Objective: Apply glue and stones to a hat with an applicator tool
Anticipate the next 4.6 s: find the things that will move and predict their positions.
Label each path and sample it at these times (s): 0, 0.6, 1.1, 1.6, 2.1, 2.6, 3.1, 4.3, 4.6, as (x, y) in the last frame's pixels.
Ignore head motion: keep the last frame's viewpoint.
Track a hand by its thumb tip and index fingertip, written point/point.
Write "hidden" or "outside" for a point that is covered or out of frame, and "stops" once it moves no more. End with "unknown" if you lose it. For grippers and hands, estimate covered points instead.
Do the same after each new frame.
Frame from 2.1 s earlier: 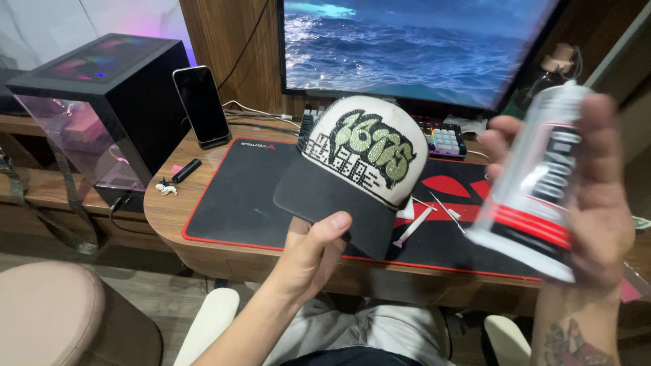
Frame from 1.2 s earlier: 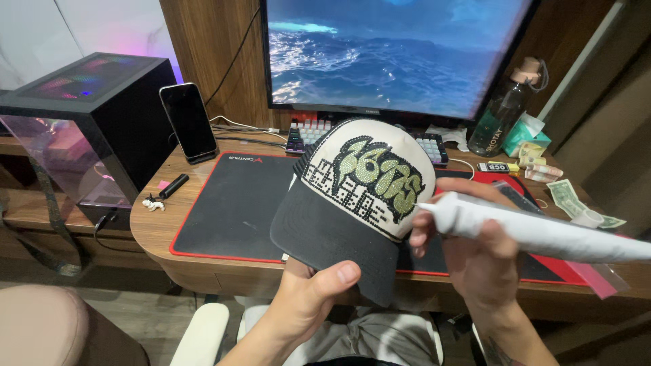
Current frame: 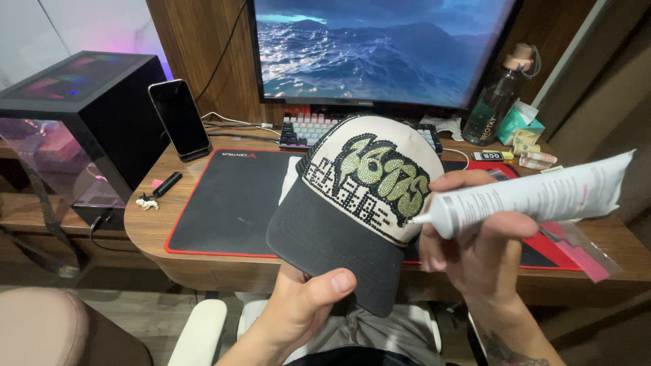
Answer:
white glue tube: (529, 198) (528, 267) (530, 291) (526, 291) (526, 292) (524, 292) (525, 294) (524, 291) (524, 288)
left hand: (346, 279)/(345, 228) (360, 297)/(356, 234) (368, 314)/(366, 241) (369, 317)/(370, 236) (369, 317)/(373, 240) (368, 317)/(371, 243) (367, 317)/(371, 240) (367, 311)/(369, 234) (365, 307)/(365, 229)
right hand: (512, 231)/(436, 184) (418, 241)/(443, 216) (418, 258)/(444, 225) (418, 254)/(446, 225) (417, 253)/(445, 225) (417, 252)/(445, 225) (414, 259)/(443, 232) (414, 253)/(442, 230) (412, 248)/(440, 226)

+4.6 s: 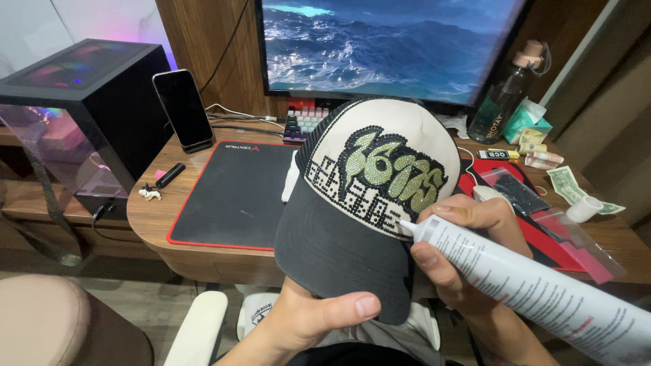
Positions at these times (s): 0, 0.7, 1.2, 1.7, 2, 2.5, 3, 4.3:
black and white rhinestone cap: (364, 203) (321, 178) (303, 171) (284, 160) (283, 158) (293, 167) (298, 171) (314, 181)
white glue tube: (534, 289) (495, 162) (412, 168) stops
cotton swab: hidden (405, 198) (405, 198) (405, 198) (405, 198) hidden hidden (419, 168)
left hand: (370, 303)/(370, 224) (242, 168)/(294, 157) (212, 160)/(251, 154) (189, 157)/(232, 153) (188, 158)/(230, 150) (210, 162)/(238, 155) (216, 163)/(247, 152) (253, 181)/(290, 159)
right hand: (419, 245)/(447, 224) (443, 140)/(455, 128) (430, 151)/(416, 170) (418, 203)/(408, 198) (409, 204)/(401, 198) (404, 183)/(403, 186) (396, 194)/(397, 194) (422, 164)/(422, 157)

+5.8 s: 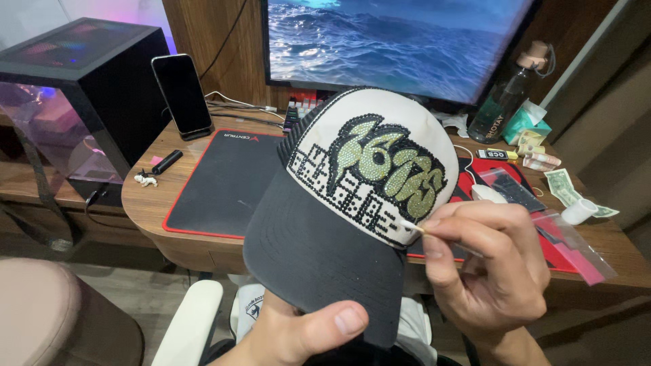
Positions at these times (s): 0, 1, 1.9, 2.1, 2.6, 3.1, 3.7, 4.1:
black and white rhinestone cap: (351, 208) (349, 209) (348, 209) (348, 208) (349, 208) (347, 206) (354, 203) (286, 162)
cotton swab: (419, 229) (410, 233) (408, 233) (408, 230) (408, 232) (422, 225) (471, 167) (401, 175)
left hand: (358, 313)/(358, 238) (368, 332)/(371, 230) (370, 331)/(375, 226) (370, 329)/(372, 227) (367, 327)/(371, 231) (343, 301)/(342, 236) (265, 227)/(315, 182) (175, 172)/(235, 138)
right hand: (434, 233)/(435, 226) (424, 240)/(426, 230) (425, 237)/(427, 228) (423, 236)/(426, 225) (423, 237)/(426, 227) (434, 223)/(437, 219) (487, 170)/(487, 175) (400, 172)/(399, 172)

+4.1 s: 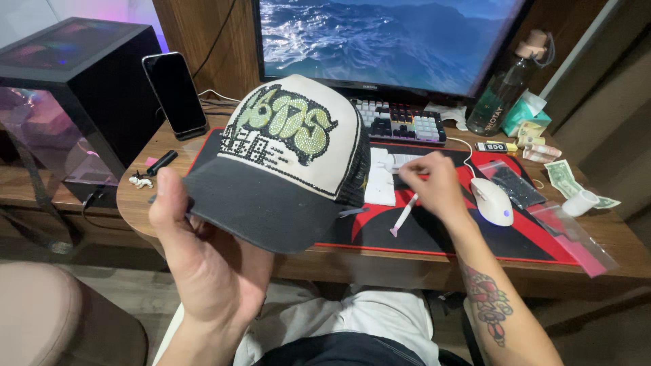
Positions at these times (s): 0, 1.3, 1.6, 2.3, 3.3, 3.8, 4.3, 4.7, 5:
black and white rhinestone cap: (280, 163) (263, 162) (270, 161) (269, 158) (244, 146) stops
white applicator pen with pink end: (404, 215) (457, 137) (457, 151) hidden (382, 138) (365, 142) (429, 133) (385, 140) (366, 144)
cotton swab: (401, 171) (403, 189) stops
left hand: (162, 177)/(225, 139) (281, 218)/(255, 177) (330, 233)/(314, 203) (317, 226)/(291, 192) (264, 203)/(230, 166) (265, 201)/(232, 161) stops
right hand: (400, 167)/(399, 167) (445, 164)/(444, 159) (424, 158)/(428, 157) (478, 364)/(486, 334) (353, 148)/(352, 150) (341, 150)/(347, 156) (415, 117)/(410, 128) (357, 142)/(357, 147) (341, 152)/(341, 155)

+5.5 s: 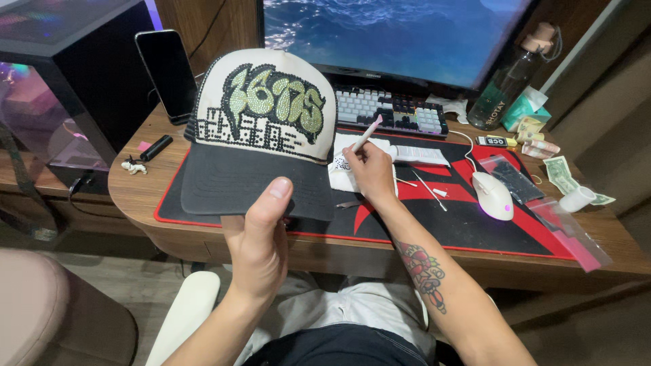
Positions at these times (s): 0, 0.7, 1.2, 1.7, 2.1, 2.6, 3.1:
black and white rhinestone cap: (260, 136) (327, 162) (384, 205) (390, 211) (386, 210) stops
white applicator pen with pink end: (365, 136) (503, 127) (578, 250) (580, 253) (577, 253) stops
left hand: (283, 188)/(249, 142) (317, 214)/(298, 164) (374, 312)/(374, 223) (392, 320)/(381, 219) stops
right hand: (341, 147)/(344, 148) (456, 122)/(453, 128) (472, 229)/(469, 221) (474, 232)/(470, 228) (472, 232)/(464, 227) (468, 231)/(463, 226) (465, 231)/(459, 226)

